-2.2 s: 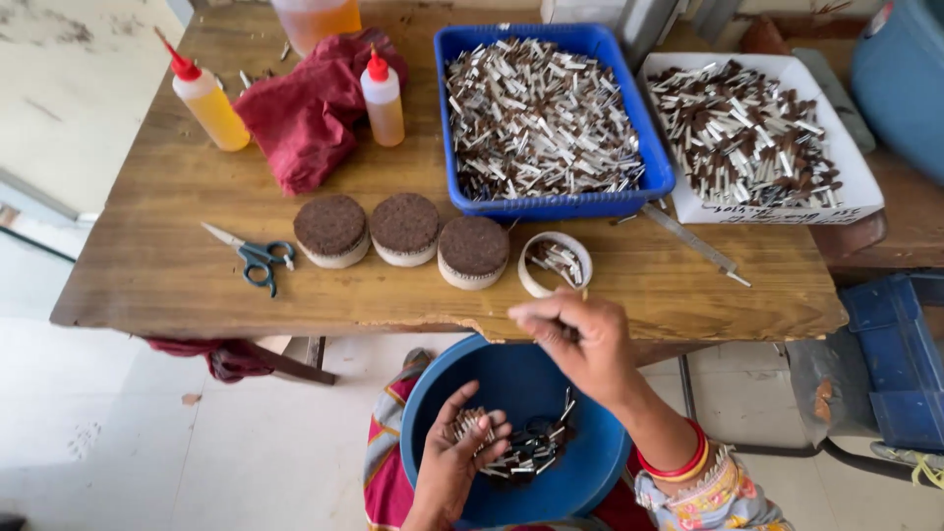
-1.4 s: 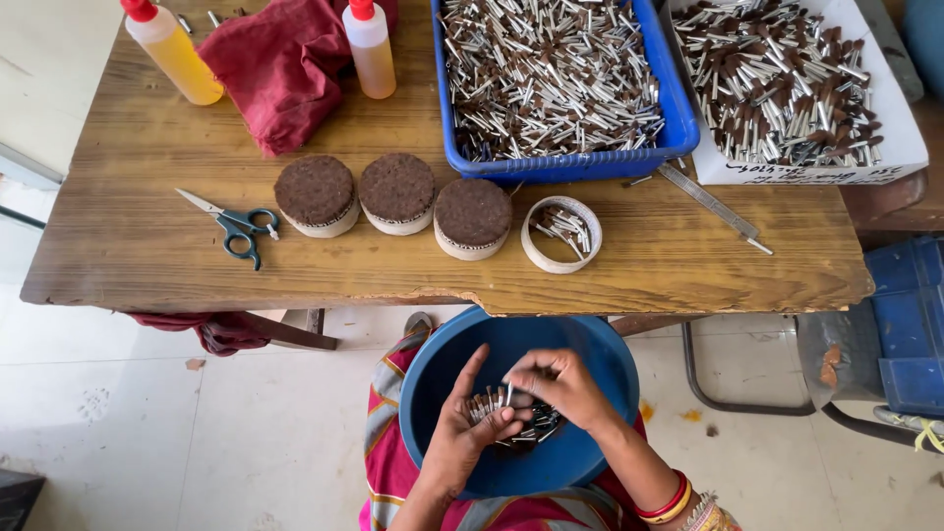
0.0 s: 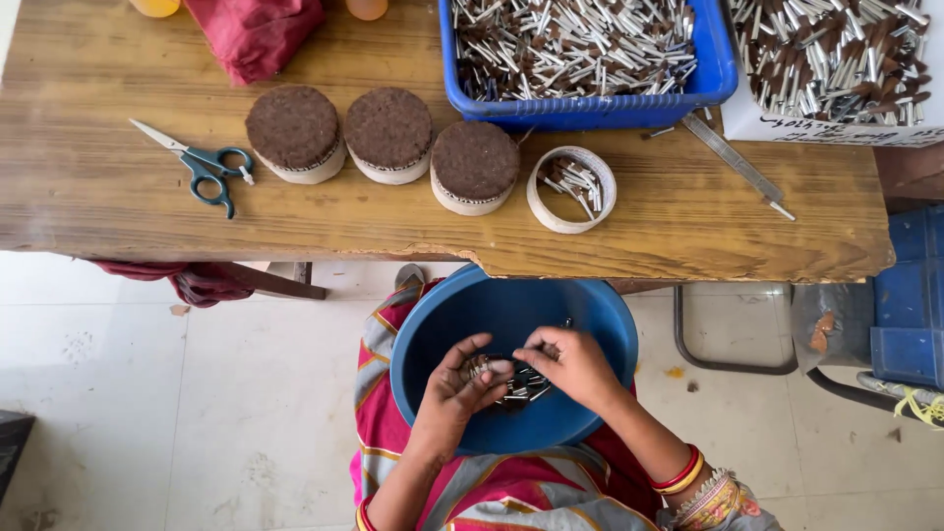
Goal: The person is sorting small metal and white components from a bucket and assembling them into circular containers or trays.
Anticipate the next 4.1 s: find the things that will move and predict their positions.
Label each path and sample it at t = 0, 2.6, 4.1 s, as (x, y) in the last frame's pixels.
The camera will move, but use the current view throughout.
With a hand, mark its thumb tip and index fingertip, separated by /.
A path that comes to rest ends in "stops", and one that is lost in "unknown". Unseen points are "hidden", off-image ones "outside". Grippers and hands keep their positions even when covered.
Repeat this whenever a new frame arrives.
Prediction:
handful of metal-ferrule brush tips: (478, 370) hidden (551, 321)
white ring holder: (571, 189) (558, 197) (739, 185)
small bunch of loose brush tips: (572, 184) hidden (602, 204)
left hand: (487, 373)/(487, 345) (493, 368)/(499, 344) (528, 282)/(559, 288)
right hand: (525, 350)/(534, 359) (551, 192)/(570, 158) (617, 210)/(613, 196)

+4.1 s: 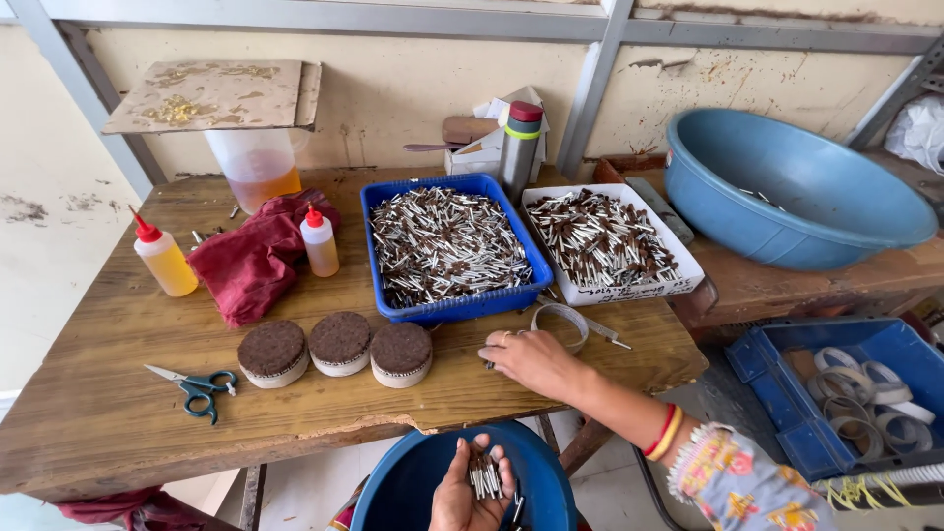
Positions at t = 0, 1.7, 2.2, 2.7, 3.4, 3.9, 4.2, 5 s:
handful of metal-ferrule brush tips: (484, 476) hidden hidden outside outside stops
right hand: (498, 362)/(493, 353) (744, 346)/(762, 329) (458, 513)/(454, 480) outside/(433, 517) outside/(425, 504) outside/(441, 490) (478, 502)/(469, 505) (479, 496)/(473, 510)

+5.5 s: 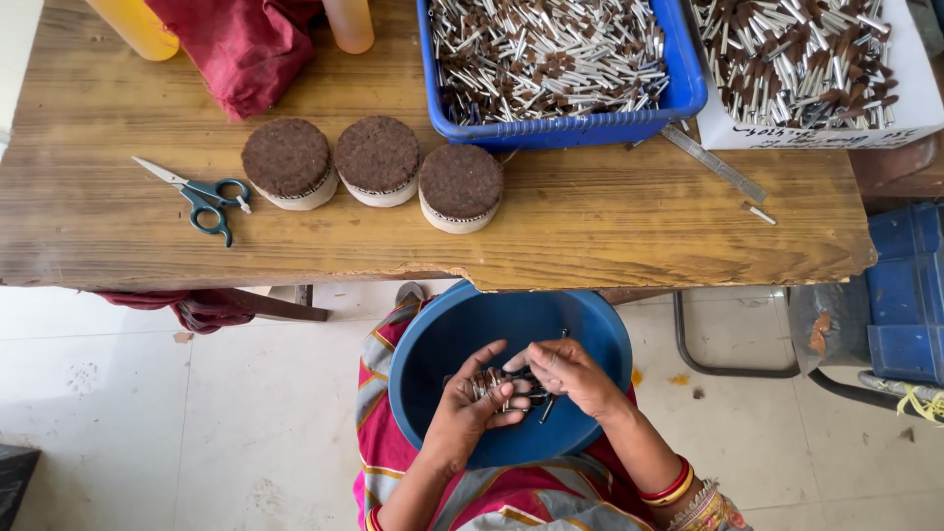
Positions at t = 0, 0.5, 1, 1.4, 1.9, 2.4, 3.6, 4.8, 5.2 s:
handful of metal-ferrule brush tips: (488, 388) (488, 387) (496, 397) (479, 382) (487, 375) (499, 369) hidden hidden hidden
round ring packed with brown brush tips: (288, 162) (288, 162) (288, 162) (288, 162) (288, 162) (288, 162) (287, 157) (542, 217) (557, 225)
teal-handled scissors with dark blades: hidden hidden hidden hidden hidden hidden hidden (606, 226) (631, 203)
left hand: (507, 382)/(502, 343) (508, 391)/(497, 337) (513, 397)/(497, 336) (483, 376)/(483, 351) (497, 377)/(485, 322) (495, 379)/(492, 343) (325, 169)/(265, 94) (568, 246)/(495, 147) (558, 269)/(517, 143)
right hand: (529, 352)/(511, 366) (520, 360)/(513, 367) (499, 364)/(498, 369) (521, 205)/(520, 189) (502, 358)/(501, 352) (505, 328)/(490, 343) (532, 351)/(527, 334) (605, 259)/(596, 214) (621, 240)/(616, 204)

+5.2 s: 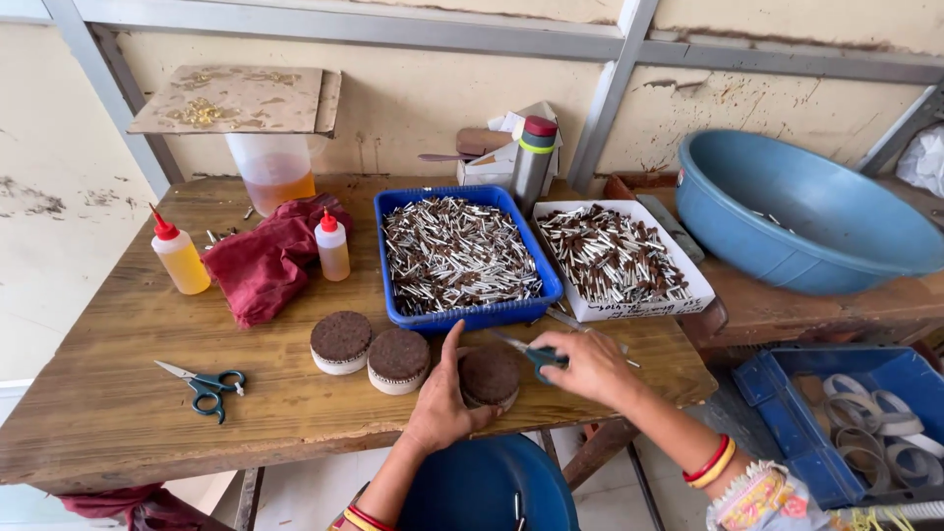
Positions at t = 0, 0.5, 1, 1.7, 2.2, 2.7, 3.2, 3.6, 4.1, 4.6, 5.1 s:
round ring packed with brown brush tips: (488, 378) (486, 380) (493, 382) (477, 379) (473, 378) (473, 381) (467, 389) (461, 376) (471, 378) hidden hidden
left hand: (495, 414)/(452, 324) (501, 409)/(462, 331) (494, 378)/(482, 329) (481, 339)/(494, 330) (477, 338)/(487, 333) (491, 368)/(478, 322) (493, 374)/(469, 344) (483, 377)/(468, 344) (491, 380)/(477, 349) stops
right hand: (538, 387)/(529, 361) (542, 386)/(529, 361) (494, 417)/(482, 341) (468, 399)/(468, 327) (472, 379)/(467, 333) (504, 373)/(486, 306) (429, 282)/(438, 241) (393, 258)/(385, 229) (418, 264)/(418, 236) (463, 231)/(471, 215) (417, 235)/(416, 215)

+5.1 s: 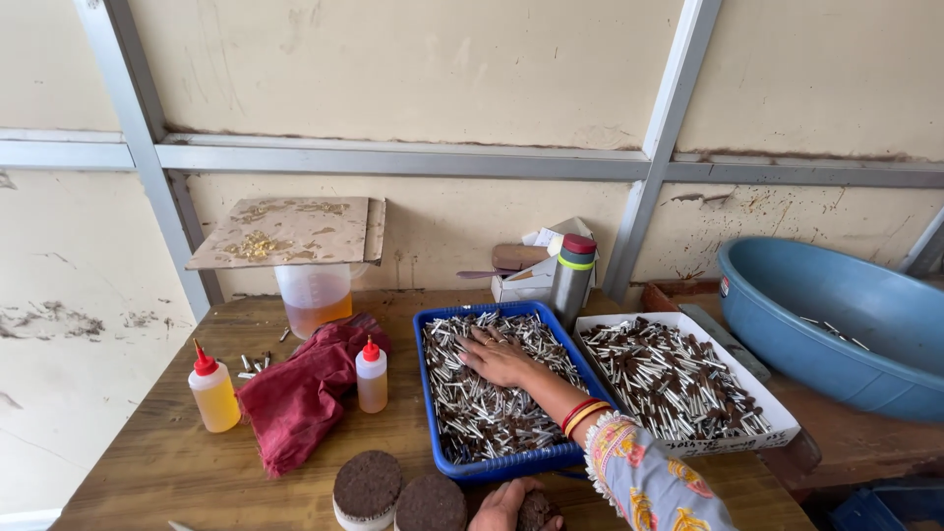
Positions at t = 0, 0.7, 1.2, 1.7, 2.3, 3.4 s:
round ring packed with brown brush tips: hidden (531, 530) (543, 514) stops
tight bundle of brown brush tips: (534, 510) (527, 494) outside outside outside outside
left hand: (556, 523)/(537, 486) (557, 509)/(545, 485) outside outside outside outside
right hand: (461, 353)/(458, 331) outside/(583, 523) outside outside outside outside

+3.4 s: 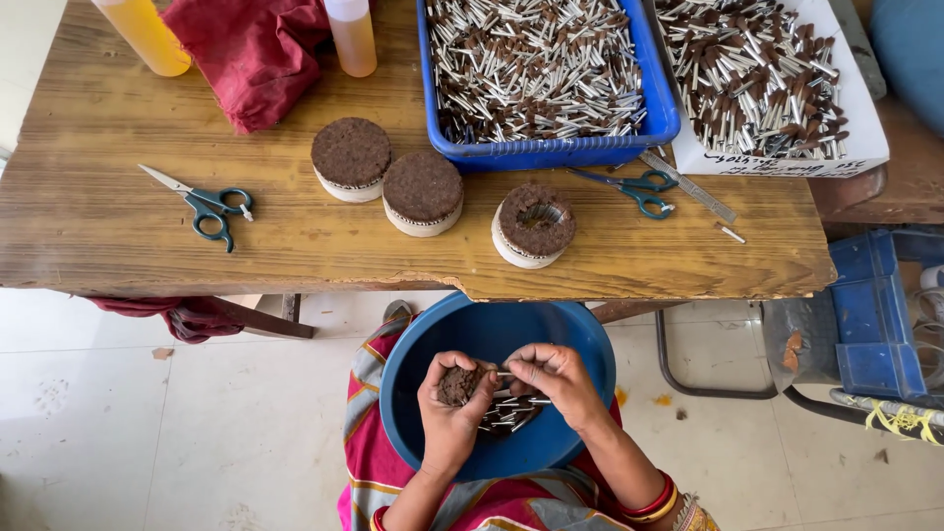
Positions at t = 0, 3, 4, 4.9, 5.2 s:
tight bundle of brown brush tips: (460, 386) (473, 412) (473, 391) (467, 384) (469, 382)
left hand: (490, 375)/(470, 366) (475, 381)/(475, 354) (503, 398)/(479, 335) (498, 390)/(482, 337) (498, 386)/(481, 331)
right hand: (516, 365)/(508, 363) (475, 500)/(440, 423) (506, 372)/(505, 368) (506, 359)/(501, 361) (517, 348)/(521, 362)

